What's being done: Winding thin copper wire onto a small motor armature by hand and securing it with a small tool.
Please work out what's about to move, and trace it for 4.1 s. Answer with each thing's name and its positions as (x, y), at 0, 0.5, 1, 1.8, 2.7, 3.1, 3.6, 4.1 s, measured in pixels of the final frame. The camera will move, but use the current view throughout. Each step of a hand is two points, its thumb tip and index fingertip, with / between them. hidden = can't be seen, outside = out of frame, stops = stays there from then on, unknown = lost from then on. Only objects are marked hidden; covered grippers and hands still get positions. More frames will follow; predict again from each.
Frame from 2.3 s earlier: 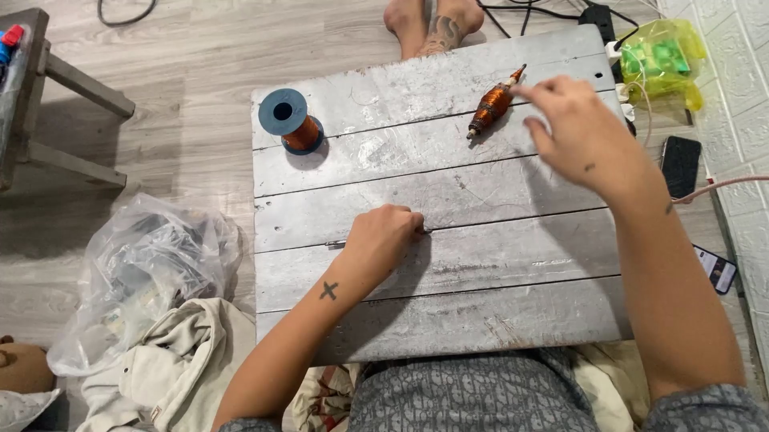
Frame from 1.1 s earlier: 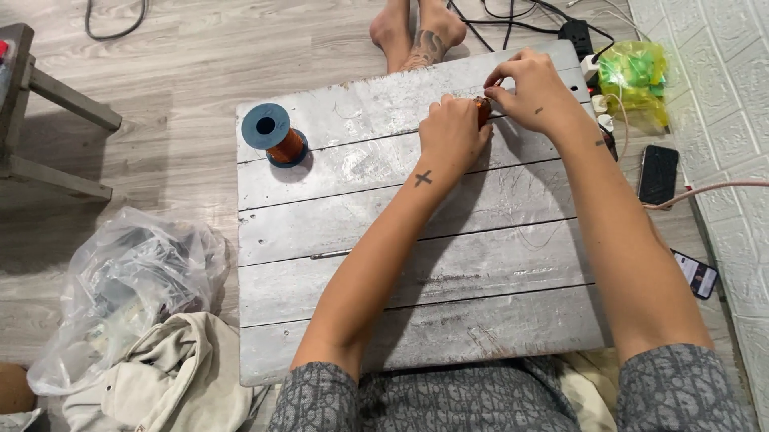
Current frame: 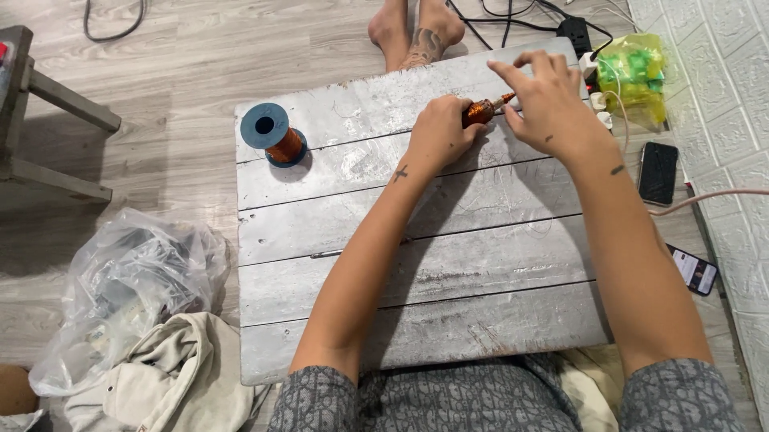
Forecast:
copper-wound motor armature: (478, 113) (477, 114) (479, 115) (476, 107) (495, 133) (483, 101) (480, 90) (484, 90)
left hand: (480, 128)/(468, 118) (481, 129)/(469, 117) (479, 132)/(470, 117) (479, 124)/(468, 106) (492, 159)/(501, 124) (494, 121)/(490, 97) (489, 103)/(479, 83) (491, 104)/(483, 82)
right hand: (510, 103)/(495, 61) (501, 112)/(502, 107) (493, 72)/(499, 73) (514, 125)/(507, 125) (525, 85)/(524, 84) (503, 98)/(508, 96) (505, 98)/(506, 98) (508, 99)/(507, 104)

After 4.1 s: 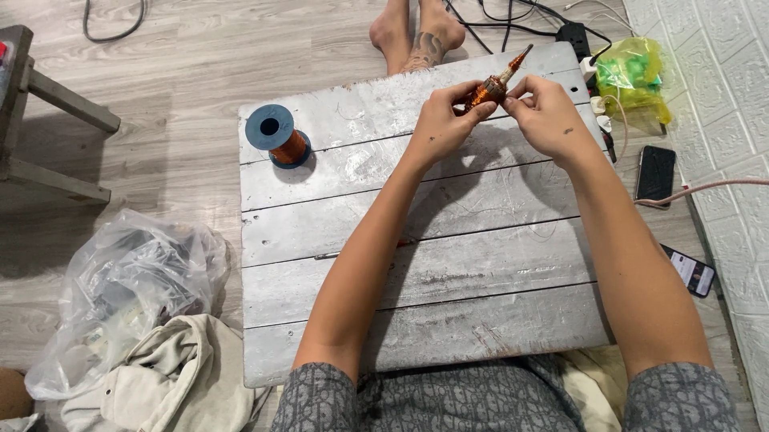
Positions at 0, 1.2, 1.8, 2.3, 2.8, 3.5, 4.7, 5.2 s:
copper-wound motor armature: (487, 94) (483, 93) (483, 95) (485, 94) (502, 98) (497, 106) (474, 116) (474, 116)
left hand: (494, 107)/(486, 85) (499, 101)/(487, 114) (500, 95)/(482, 95) (501, 100)/(482, 96) (501, 107)/(491, 107) (489, 118)/(485, 110) (394, 204)/(388, 202) (397, 249)/(392, 234)
right hand: (510, 102)/(509, 107) (495, 100)/(508, 95) (501, 97)/(496, 89) (497, 107)/(497, 92) (503, 123)/(506, 106) (523, 121)/(517, 109) unknown

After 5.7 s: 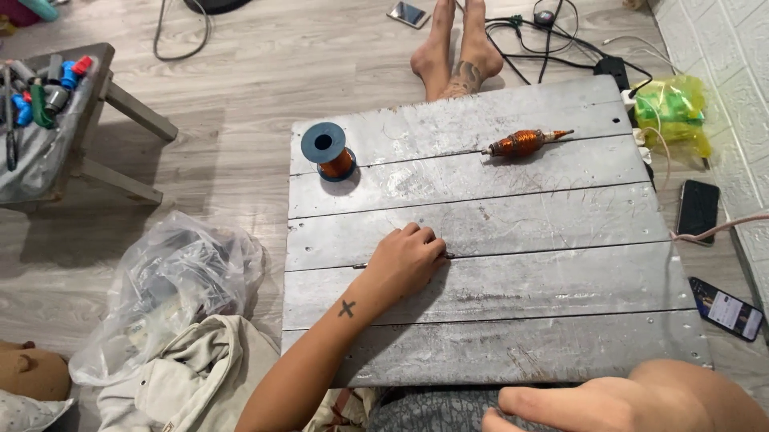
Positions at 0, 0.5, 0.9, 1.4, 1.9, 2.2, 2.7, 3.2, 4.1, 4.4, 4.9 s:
thin metal rod wrapped with copper wire: (402, 262) (400, 246) (390, 235) (397, 240) (405, 259) (395, 237) (397, 252) (387, 231) (393, 233) (398, 261) (393, 239)
left hand: (442, 256)/(438, 250) (439, 248)/(434, 241) (425, 230)/(423, 227) (428, 238)/(428, 233) (433, 258)/(431, 256) (426, 235)/(428, 230) (429, 259)/(429, 253) (416, 224)/(416, 226) (418, 226)/(421, 229) (429, 253)/(429, 260) (421, 232)/(422, 240)

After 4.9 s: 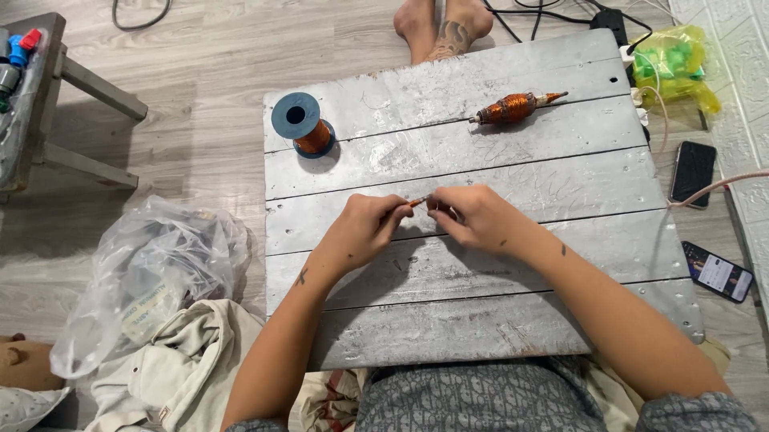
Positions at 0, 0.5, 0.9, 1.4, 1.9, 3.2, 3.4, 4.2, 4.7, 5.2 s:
thin metal rod wrapped with copper wire: (382, 216) (385, 213) (390, 229) (396, 233) (391, 234) (388, 227) (383, 211) (388, 230) (392, 229) (383, 216)
left hand: (409, 208)/(411, 216) (409, 201)/(408, 210) (422, 227)/(417, 236) (427, 226)/(422, 236) (423, 230)/(419, 242) (419, 221)/(410, 238) (412, 202)/(405, 222) (418, 227)/(408, 244) (428, 227)/(414, 248) (414, 203)/(402, 228)

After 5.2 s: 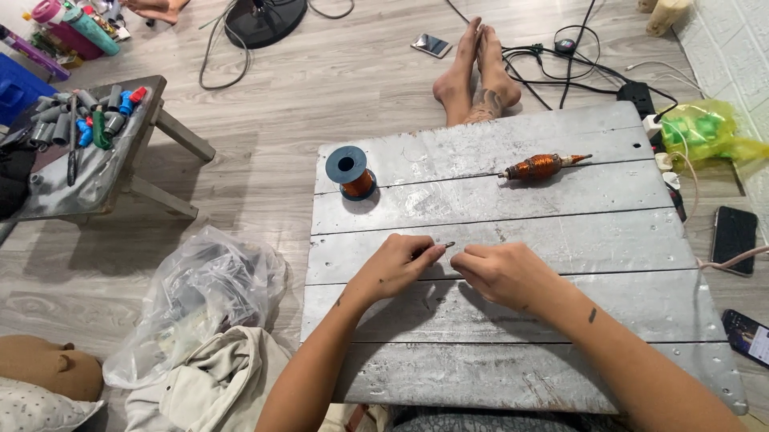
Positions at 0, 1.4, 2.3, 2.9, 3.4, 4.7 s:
thin metal rod wrapped with copper wire: (412, 257) (207, 237) (114, 296) (416, 269) (423, 269) (428, 254)
left hand: (441, 246)/(429, 270) (145, 230)/(179, 235) (63, 280)/(94, 286) (458, 269)/(440, 278) (450, 269)/(447, 283) (453, 253)/(456, 248)
right hand: (461, 263)/(462, 265) (520, 205)/(500, 187) (556, 191)/(532, 168) (467, 278)/(454, 265) (472, 270)/(468, 266) (466, 258)/(462, 255)

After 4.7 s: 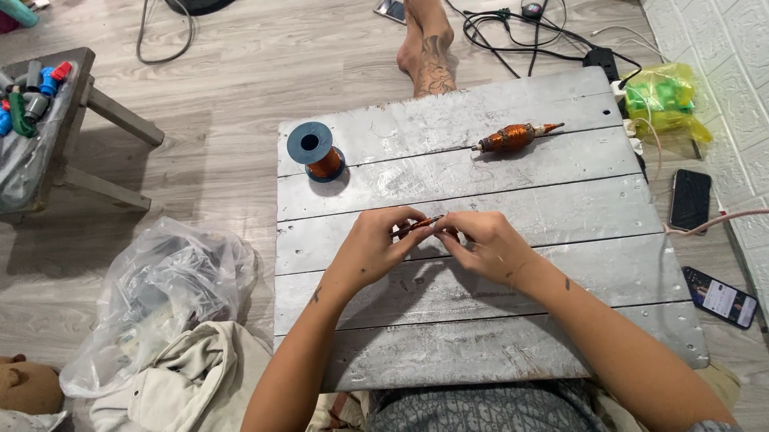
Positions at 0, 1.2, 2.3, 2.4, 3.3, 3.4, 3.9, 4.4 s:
thin metal rod wrapped with copper wire: (399, 233) (389, 230) (394, 235) (388, 229) (398, 254) (401, 258) (387, 237) (394, 247)
left hand: (425, 231)/(428, 225) (421, 224)/(422, 225) (422, 233)/(420, 233) (416, 226)/(415, 226) (427, 255)/(426, 255) (429, 259)/(427, 260) (413, 240)/(413, 237) (421, 248)/(424, 246)

